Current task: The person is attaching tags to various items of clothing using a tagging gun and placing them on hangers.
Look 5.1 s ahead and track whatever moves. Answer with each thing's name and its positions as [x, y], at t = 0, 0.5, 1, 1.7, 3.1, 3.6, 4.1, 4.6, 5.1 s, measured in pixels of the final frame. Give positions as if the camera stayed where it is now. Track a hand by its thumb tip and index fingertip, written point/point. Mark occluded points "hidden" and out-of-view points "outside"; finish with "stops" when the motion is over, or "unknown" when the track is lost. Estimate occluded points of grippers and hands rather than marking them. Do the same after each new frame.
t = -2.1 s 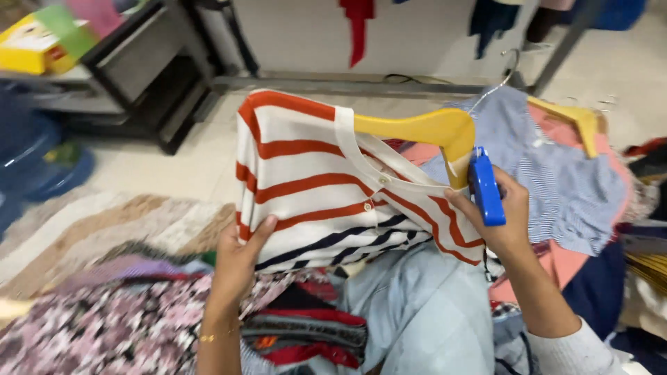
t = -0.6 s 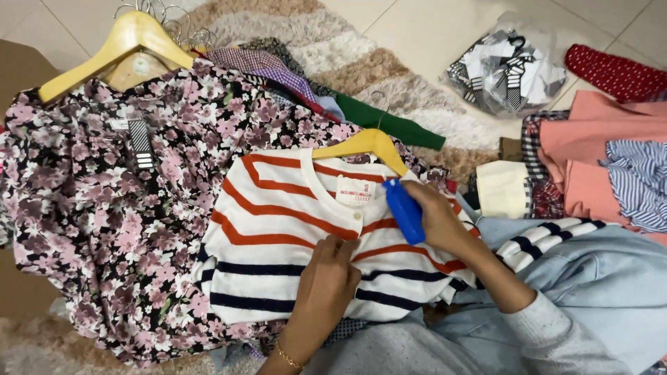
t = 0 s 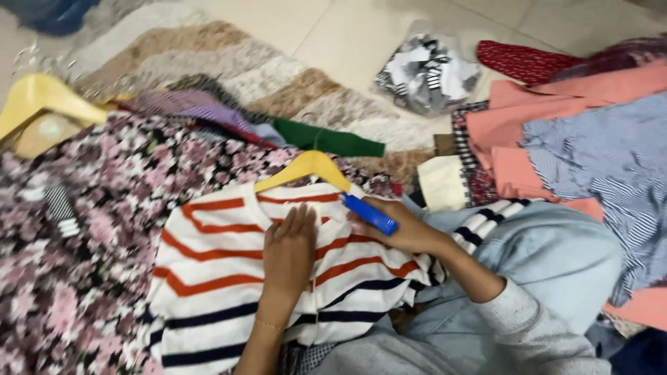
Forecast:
red and navy striped white cardigan: [292, 271] [287, 255] stops
blue tagging gun: [370, 215] [462, 129] [466, 108] [487, 95] [439, 151] [432, 153] [431, 156] [429, 159] [373, 192]
black and white striped tag: hidden hidden hidden [418, 33] [400, 172] [390, 160] [393, 159] [392, 163] [338, 199]
left hand: [313, 231]/[312, 213] [403, 146]/[408, 139] [423, 68]/[425, 54] [421, 53]/[421, 55] [402, 162]/[398, 154] [388, 151]/[381, 147] [390, 151]/[384, 148] [399, 156]/[394, 150] [280, 205]/[276, 196]
right hand: [351, 226]/[351, 212] [433, 141]/[443, 129] [442, 105]/[453, 109] [462, 91]/[463, 102] [406, 166]/[416, 150] [396, 157]/[403, 156] [392, 162]/[403, 160] [397, 166]/[403, 158] [339, 202]/[348, 188]

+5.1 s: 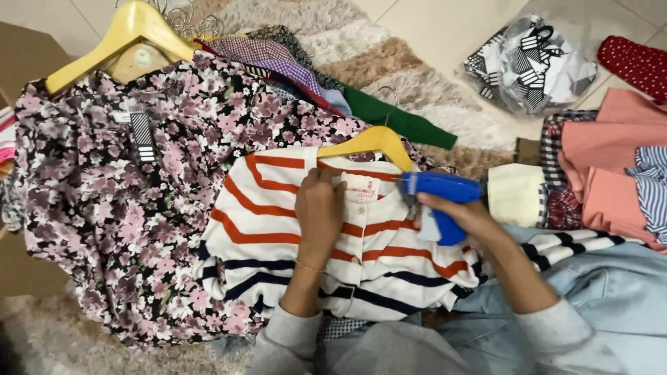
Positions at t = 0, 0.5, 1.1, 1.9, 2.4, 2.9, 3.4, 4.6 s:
blue tagging gun: [445, 195] [428, 205] [419, 214] [421, 211] [423, 211] [425, 209] [428, 209] [393, 193]
black and white striped tag: [404, 193] [390, 203] [380, 208] [382, 207] [384, 207] [386, 205] [388, 206] [358, 189]
left hand: [340, 184]/[339, 174] [351, 188]/[345, 181] [344, 200]/[340, 186] [333, 168]/[338, 173] [333, 155]/[335, 167] [351, 159]/[359, 157] [349, 161]/[354, 158] [344, 173]/[348, 169]
right hand: [407, 197]/[416, 182] [404, 213]/[406, 200] [396, 220]/[395, 208] [396, 224]/[393, 212] [396, 223]/[393, 215] [402, 217]/[398, 203] [398, 220]/[401, 202] [358, 185]/[374, 182]

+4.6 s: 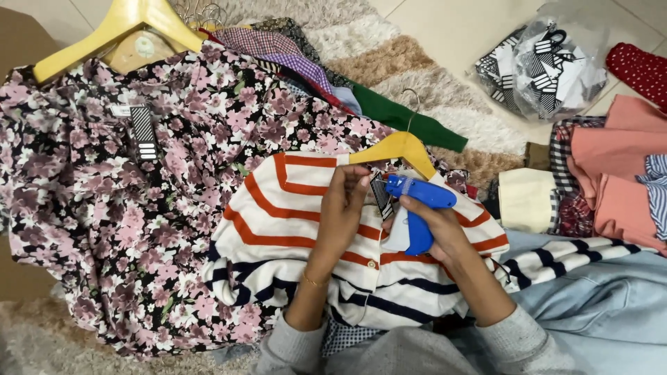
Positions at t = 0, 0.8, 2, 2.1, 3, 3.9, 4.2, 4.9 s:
blue tagging gun: [419, 201] [439, 221] [430, 207] [430, 208] [426, 199] [426, 199] [425, 198] [421, 197]
black and white striped tag: [381, 196] [403, 223] [392, 209] stops
left hand: [366, 179]/[369, 174] [395, 217]/[392, 216] [372, 172]/[373, 185] [372, 173]/[372, 186] [373, 190]/[372, 183] [373, 192]/[369, 185] [374, 193]/[370, 186] [375, 191]/[377, 185]
right hand: [385, 193]/[396, 188] [408, 216]/[416, 213] [394, 204]/[398, 200] [394, 203]/[398, 200] [400, 201]/[399, 198] [399, 202]/[400, 196] [401, 200]/[398, 194] [401, 196]/[400, 194]

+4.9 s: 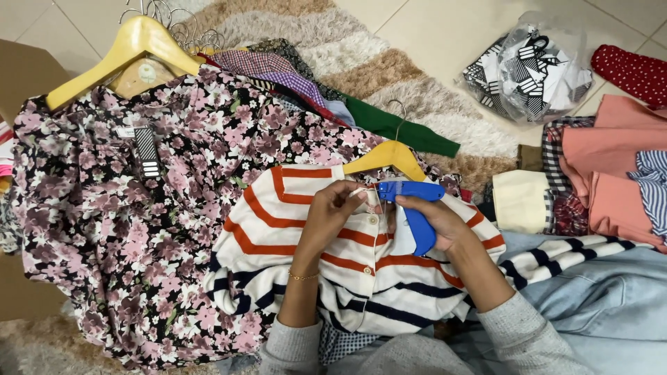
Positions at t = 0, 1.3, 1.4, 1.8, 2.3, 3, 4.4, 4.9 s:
red and navy striped white cardigan: [352, 255] [354, 255] [355, 255] [355, 256] [355, 256] [353, 257] [359, 253] [371, 215]
yellow wooden hanger: [391, 154] [391, 154] [391, 154] [391, 154] [391, 154] [391, 154] [396, 157] [456, 56]
blue tagging gun: [413, 200] [408, 197] [409, 198] [408, 201] [412, 202] [421, 208] [470, 187] [518, 134]
black and white striped tag: [384, 213] [374, 205] [375, 205] [374, 209] [377, 210] [370, 213] [375, 205] [398, 156]
left hand: [366, 196]/[368, 190] [374, 192]/[369, 185] [376, 190]/[372, 178] [375, 192]/[373, 187] [376, 202]/[372, 188] [372, 195]/[374, 190] [317, 193]/[312, 175] [287, 141]/[251, 103]
right hand: [393, 200]/[393, 198] [378, 191]/[384, 195] [382, 192]/[382, 198] [380, 194]/[384, 198] [379, 195]/[382, 206] [396, 195]/[393, 210] [439, 220]/[460, 185] [487, 154]/[516, 124]

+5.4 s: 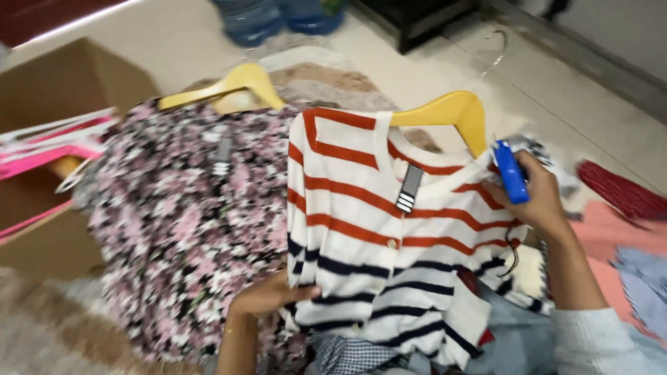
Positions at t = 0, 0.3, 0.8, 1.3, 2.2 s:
red and navy striped white cardigan: [388, 237] [293, 243] [210, 213] [218, 217] [225, 220]
yellow wooden hanger: [456, 108] [321, 70] [205, 57] [214, 86] [220, 93]
blue tagging gun: [511, 173] [405, 131] [276, 91] [295, 119] [368, 211]
black and white striped tag: [410, 189] [310, 175] [202, 127] [212, 140] [213, 138]
left hand: [320, 290]/[325, 257] [168, 368]/[165, 325] [121, 233]/[105, 232] [170, 192]/[154, 177] [209, 150]/[211, 152]
right hand: [484, 184]/[500, 165] [378, 155]/[389, 138] [273, 115]/[282, 90] [283, 128]/[296, 115] [346, 212]/[350, 208]

